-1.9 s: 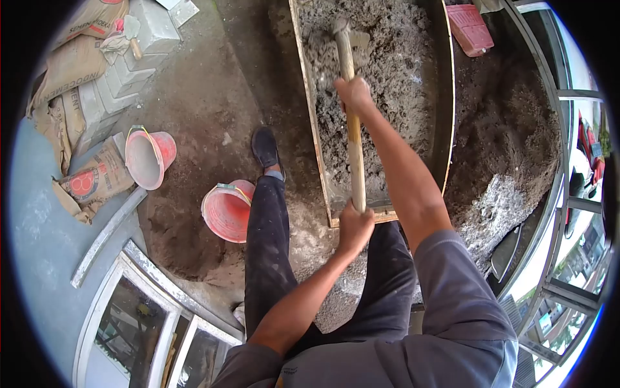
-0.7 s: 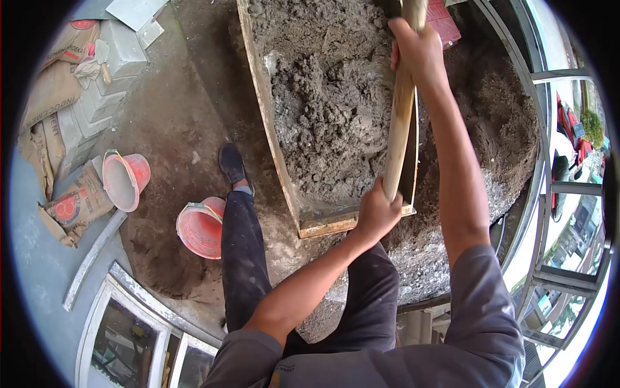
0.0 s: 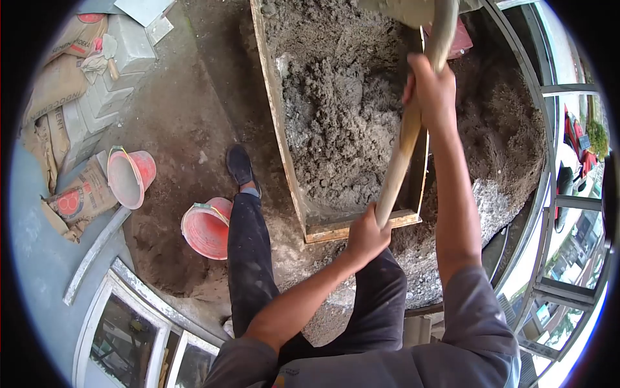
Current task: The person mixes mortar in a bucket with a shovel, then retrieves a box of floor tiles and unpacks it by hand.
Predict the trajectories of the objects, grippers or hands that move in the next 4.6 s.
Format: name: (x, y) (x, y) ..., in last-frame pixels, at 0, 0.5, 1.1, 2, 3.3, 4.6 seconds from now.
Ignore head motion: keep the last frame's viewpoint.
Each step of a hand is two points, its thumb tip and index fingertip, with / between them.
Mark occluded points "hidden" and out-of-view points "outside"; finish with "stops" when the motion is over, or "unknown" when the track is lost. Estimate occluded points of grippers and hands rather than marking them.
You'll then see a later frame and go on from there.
wooden-handled hoe: (415, 109) (374, 168) (340, 102) (316, 70) (308, 104) (358, 147)
left hand: (387, 220)/(380, 209) (371, 279)/(364, 272) (350, 197)/(347, 194) (340, 178)/(335, 167) (334, 198)/(331, 195) (358, 247)/(353, 240)
right hand: (411, 57)/(413, 71) (364, 141)/(366, 152) (327, 69)/(329, 81) (294, 27)/(299, 38) (291, 67)/(296, 79) (350, 119)/(356, 123)

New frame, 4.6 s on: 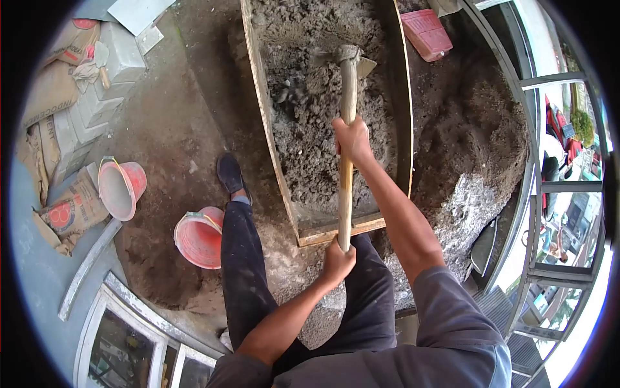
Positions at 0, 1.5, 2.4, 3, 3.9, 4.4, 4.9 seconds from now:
wooden-handled hoe: (347, 147) (356, 98) (334, 122) (338, 158) (372, 124) (384, 131) (340, 131)
left hand: (352, 245)/(347, 239) (360, 179)/(355, 173) (345, 215)/(338, 208) (340, 257)/(335, 252) (361, 232)/(353, 224) (360, 243)/(351, 232) (326, 227)/(320, 218)
right hand: (339, 121)/(344, 125) (345, 66)/(349, 77) (322, 93)/(325, 102) (329, 129)/(334, 135) (366, 85)/(365, 97) (378, 85)/(379, 99) (331, 99)/(335, 100)

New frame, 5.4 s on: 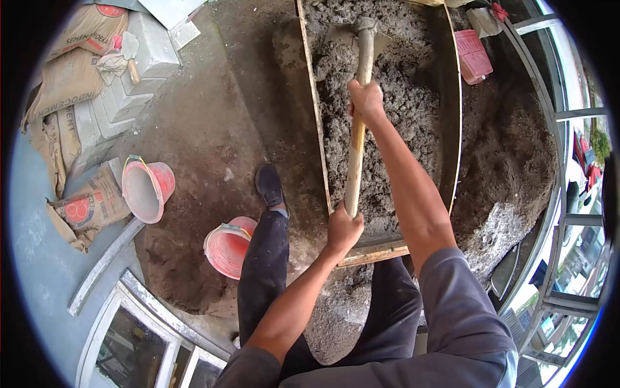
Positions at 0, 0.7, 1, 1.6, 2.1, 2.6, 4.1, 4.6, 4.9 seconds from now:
wooden-handled hoe: (359, 118) (366, 125) (417, 87) (446, 104) (430, 141) (394, 110) (380, 124) (403, 102) (434, 124)
left hand: (359, 213)/(354, 203) (363, 224)/(357, 213) (389, 186)/(385, 175) (426, 195)/(421, 187) (405, 227)/(401, 218) (389, 203)/(385, 196) (379, 221)/(373, 212) (400, 187)/(397, 184) (417, 210)/(413, 202)
right hand: (353, 84)/(354, 93) (356, 92)/(357, 103) (414, 43)/(413, 55) (445, 58)/(445, 70) (430, 108)/(429, 116) (386, 77)/(386, 89) (371, 95)/(374, 99) (394, 68)/(396, 79) (431, 84)/(434, 90)

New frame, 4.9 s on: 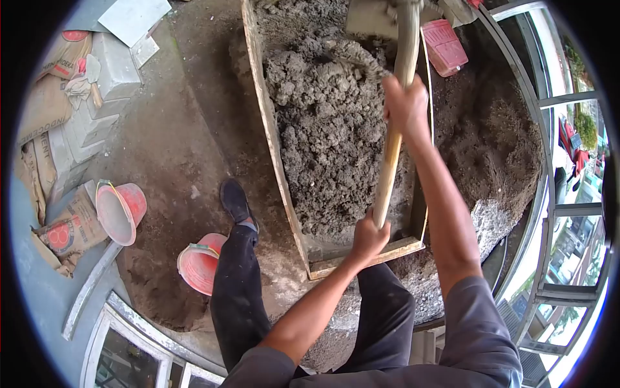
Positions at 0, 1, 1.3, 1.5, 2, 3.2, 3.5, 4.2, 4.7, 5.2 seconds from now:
wooden-handled hoe: (396, 124) (364, 161) (398, 158) (344, 182) (430, 346) outside outside outside (244, 3) (247, 5)
left hand: (385, 220)/(381, 211) (352, 262)/(347, 257) (363, 272)/(354, 260) (332, 297)/(327, 290) (212, 382)/(210, 364) outside unknown
right hand: (388, 79)/(394, 85) (358, 121)/(358, 136) (402, 101)/(399, 114) (342, 139)/(349, 147) (490, 271)/(470, 277) (382, 361)/(378, 361) (356, 378)/(352, 371) outside outside (284, 7)/(275, 12)

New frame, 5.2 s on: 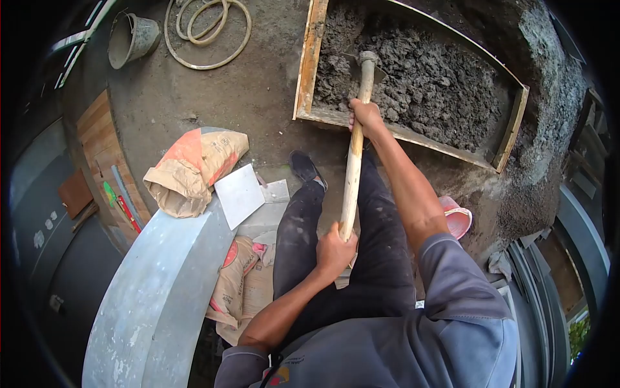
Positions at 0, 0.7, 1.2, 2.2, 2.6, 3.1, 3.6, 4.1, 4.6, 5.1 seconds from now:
wooden-handled hoe: (358, 134) (367, 117) (356, 73) (342, 100) (386, 100) (349, 107) (454, 92) (330, 16) (377, 11) (383, 35)
left hand: (352, 231)/(341, 229) (359, 231)/(346, 222) (330, 170)/(322, 165) (326, 201)/(319, 195) (307, 205)/(303, 194) (274, 205)/(270, 192) (296, 110)/(296, 94) (218, 7)/(222, 2) outside outside
right hand: (351, 102)/(351, 108) (358, 86)/(356, 94) (356, 44)/(354, 51) (338, 73)/(338, 81) (397, 67)/(397, 73) (355, 82)/(351, 88) (481, 84)/(473, 85) (347, 20)/(340, 21) (403, 22)/(395, 24) (421, 45)/(413, 48)

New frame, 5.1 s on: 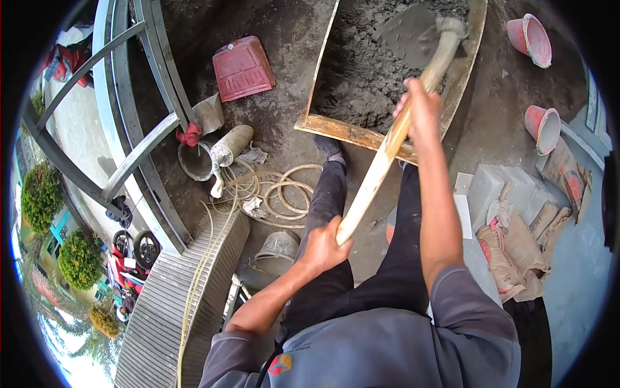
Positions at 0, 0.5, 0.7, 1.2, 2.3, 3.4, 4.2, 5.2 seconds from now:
wooden-handled hoe: (402, 126) (350, 122) (373, 135) (353, 127) (432, 94) (404, 82) (382, 76) (476, 35)
left hand: (348, 238)/(341, 228) (332, 226)/(325, 219) (334, 249)/(329, 244) (350, 225)/(339, 218) (365, 206)/(358, 198) (365, 178)/(357, 168) (365, 193)/(356, 189) (439, 150)/(431, 138)
right hand: (408, 82)/(408, 88) (343, 90)/(344, 98) (372, 102)/(375, 107) (342, 97)/(343, 103) (441, 52)/(439, 59) (401, 55)/(400, 63) (371, 53)/(373, 61) outside/(474, 1)

